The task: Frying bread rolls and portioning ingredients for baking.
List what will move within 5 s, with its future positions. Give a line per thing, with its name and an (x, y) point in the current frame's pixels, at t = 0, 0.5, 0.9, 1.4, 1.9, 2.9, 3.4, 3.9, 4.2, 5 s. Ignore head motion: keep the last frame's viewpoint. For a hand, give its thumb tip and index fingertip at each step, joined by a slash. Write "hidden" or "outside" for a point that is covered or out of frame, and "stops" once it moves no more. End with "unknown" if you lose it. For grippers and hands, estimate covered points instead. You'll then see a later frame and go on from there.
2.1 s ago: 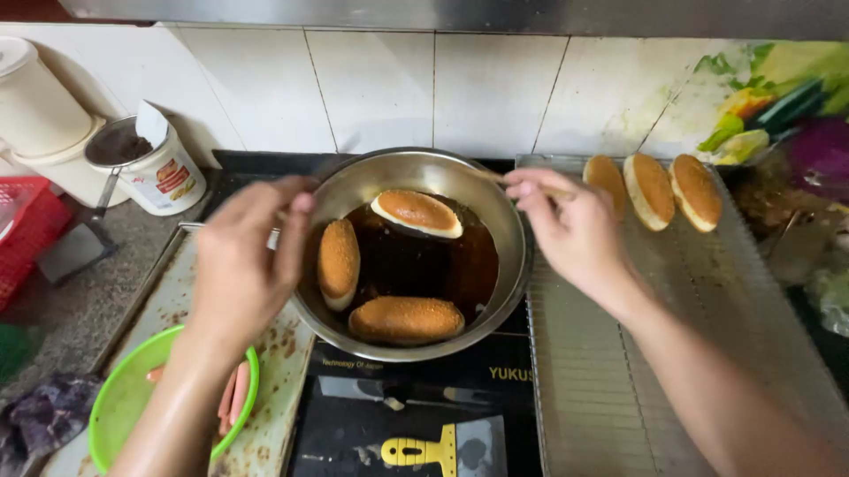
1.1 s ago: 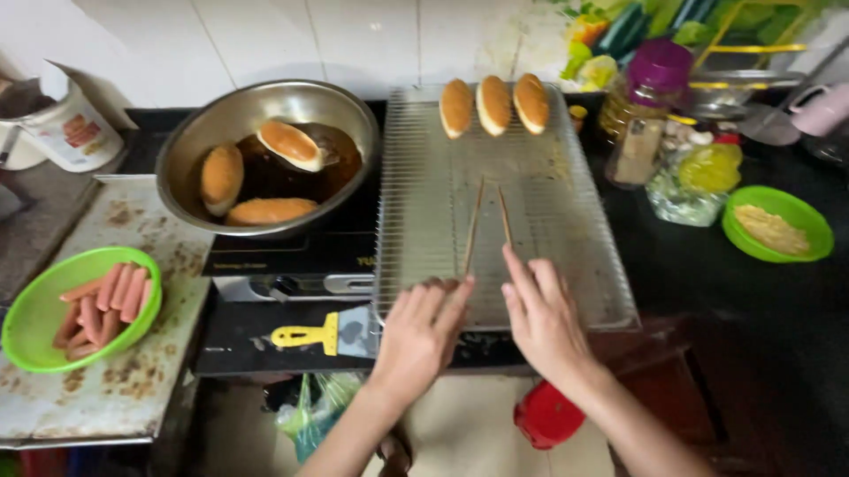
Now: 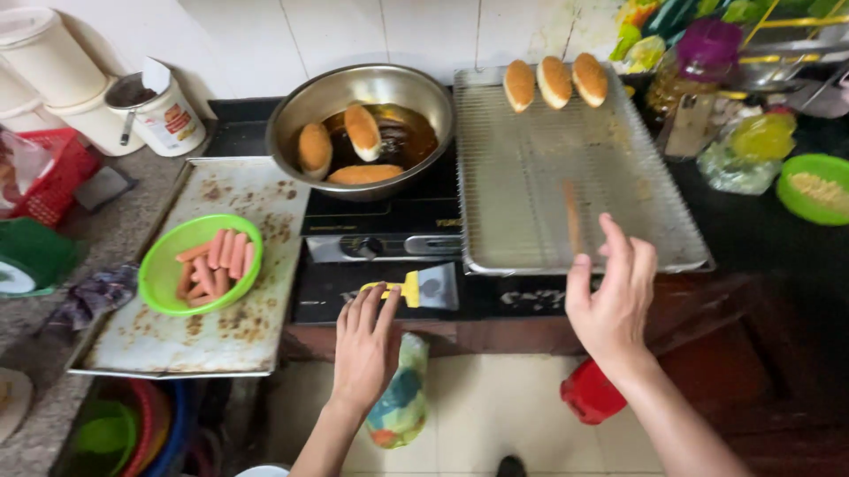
black and silver stove knob: (370, 248) (370, 248) (370, 248) (370, 248) (363, 217) stops
left hand: (396, 328)/(394, 286) (345, 322)/(344, 295) (390, 281)/(392, 264) (405, 263)/(396, 247) (377, 213)/(357, 222) stops
right hand: (584, 259)/(606, 217) (453, 318)/(455, 299) (471, 252)/(474, 233) (461, 260)/(469, 231) (461, 261)/(471, 238) stops

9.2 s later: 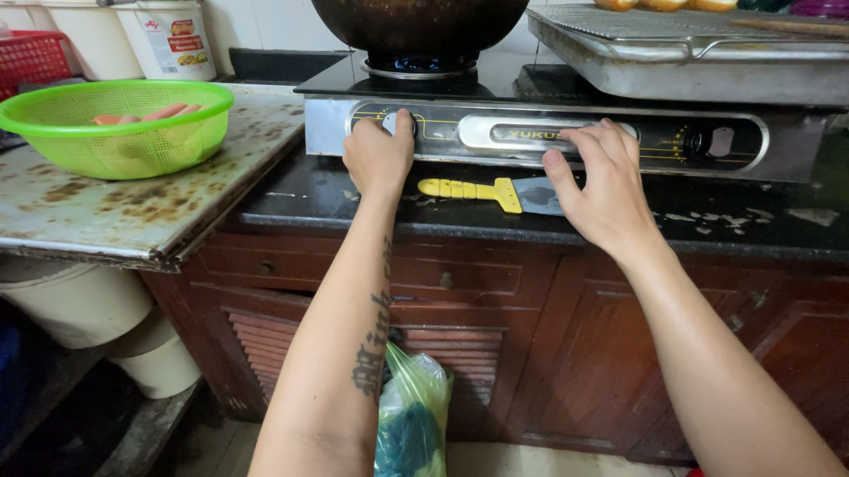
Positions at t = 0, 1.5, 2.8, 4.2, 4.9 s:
left hand: (405, 112)/(390, 139) (401, 94)/(384, 130) unknown

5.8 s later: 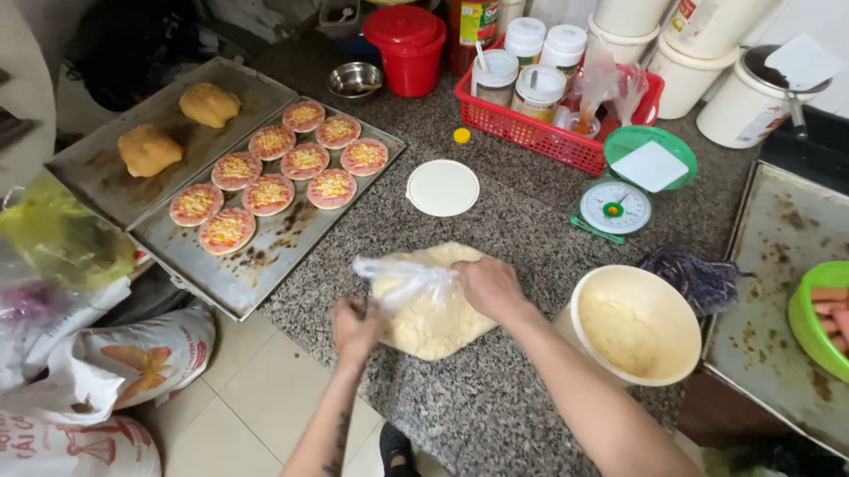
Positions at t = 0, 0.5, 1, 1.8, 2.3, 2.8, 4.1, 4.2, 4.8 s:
clear plastic bag of pale shredded food: (428, 302) (442, 310) (442, 307) (441, 296) (439, 298) (435, 299) (453, 298) stops
white plastic tub of pale shredded food: (631, 327) (631, 327) (631, 327) (631, 327) (631, 327) (631, 327) (601, 337) (601, 337) (609, 345)
small clump of pale shredded food: hidden hidden hidden hidden hidden hidden (438, 280) (447, 279) (603, 314)
left hand: (373, 299)/(369, 305) (385, 269)/(386, 244) (412, 308)/(404, 281) (417, 288)/(422, 275) (413, 330)/(390, 279) (408, 328)/(383, 246) (443, 281)/(442, 279) (453, 276)/(454, 275) (613, 318)/(623, 312)
right hand: (462, 277)/(451, 273) (450, 292)/(450, 280) (484, 269)/(485, 263) (485, 251)/(459, 239) (487, 291)/(469, 251) (497, 292)/(500, 240) (659, 318)/(650, 290) (655, 317)/(653, 288) (621, 315)/(606, 311)

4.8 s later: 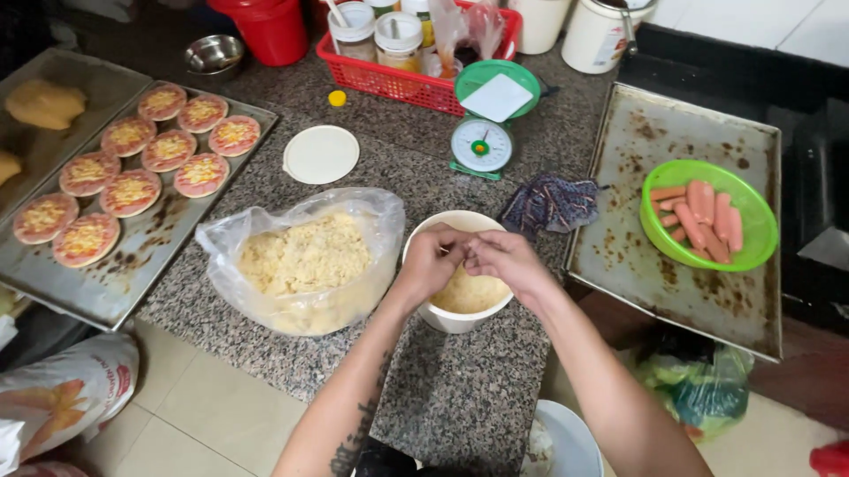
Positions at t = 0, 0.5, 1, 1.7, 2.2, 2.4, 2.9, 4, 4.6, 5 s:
small clump of pale shredded food: (458, 245) (462, 237) (466, 238) (451, 235) (465, 236) (448, 228) (465, 238) stops
left hand: (464, 247)/(473, 239) (457, 237)/(461, 229) (463, 239)/(464, 242) (447, 229)/(450, 234) (456, 234)/(456, 238) (442, 223)/(446, 229) (462, 241)/(457, 245) (453, 228)/(456, 236) (455, 232)/(455, 237) (463, 236)/(459, 233)
right hand: (473, 242)/(463, 242) (469, 245)/(463, 240) (472, 236)/(467, 240) (482, 232)/(477, 234) (470, 239)/(468, 240) (488, 227)/(481, 231) (469, 242)/(467, 241) (482, 233)/(477, 234) stops

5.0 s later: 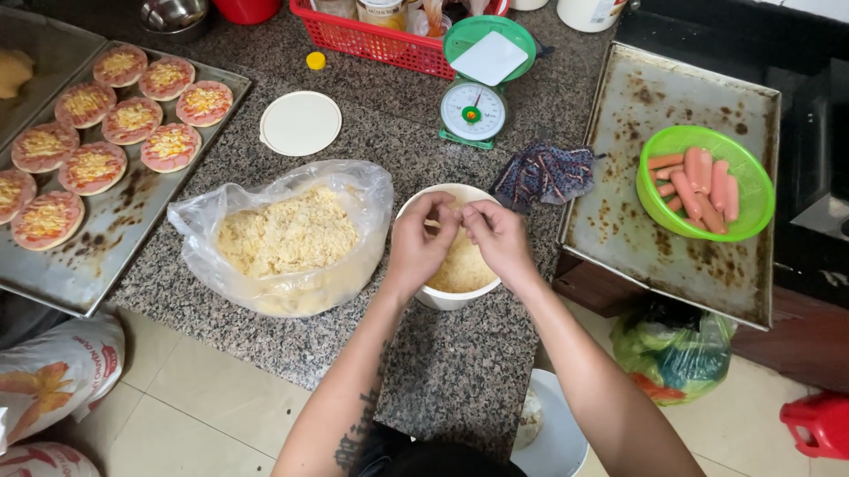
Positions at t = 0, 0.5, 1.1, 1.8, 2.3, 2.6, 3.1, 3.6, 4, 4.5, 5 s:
right hand: (469, 212)/(461, 210) (468, 214)/(457, 215) (464, 218)/(462, 194) (466, 216)/(470, 194) (483, 206)/(481, 201) (460, 217)/(456, 213) (468, 212)/(464, 210) (480, 206)/(465, 204) (480, 205)/(459, 203) (470, 218)/(467, 193) (467, 217)/(471, 195)

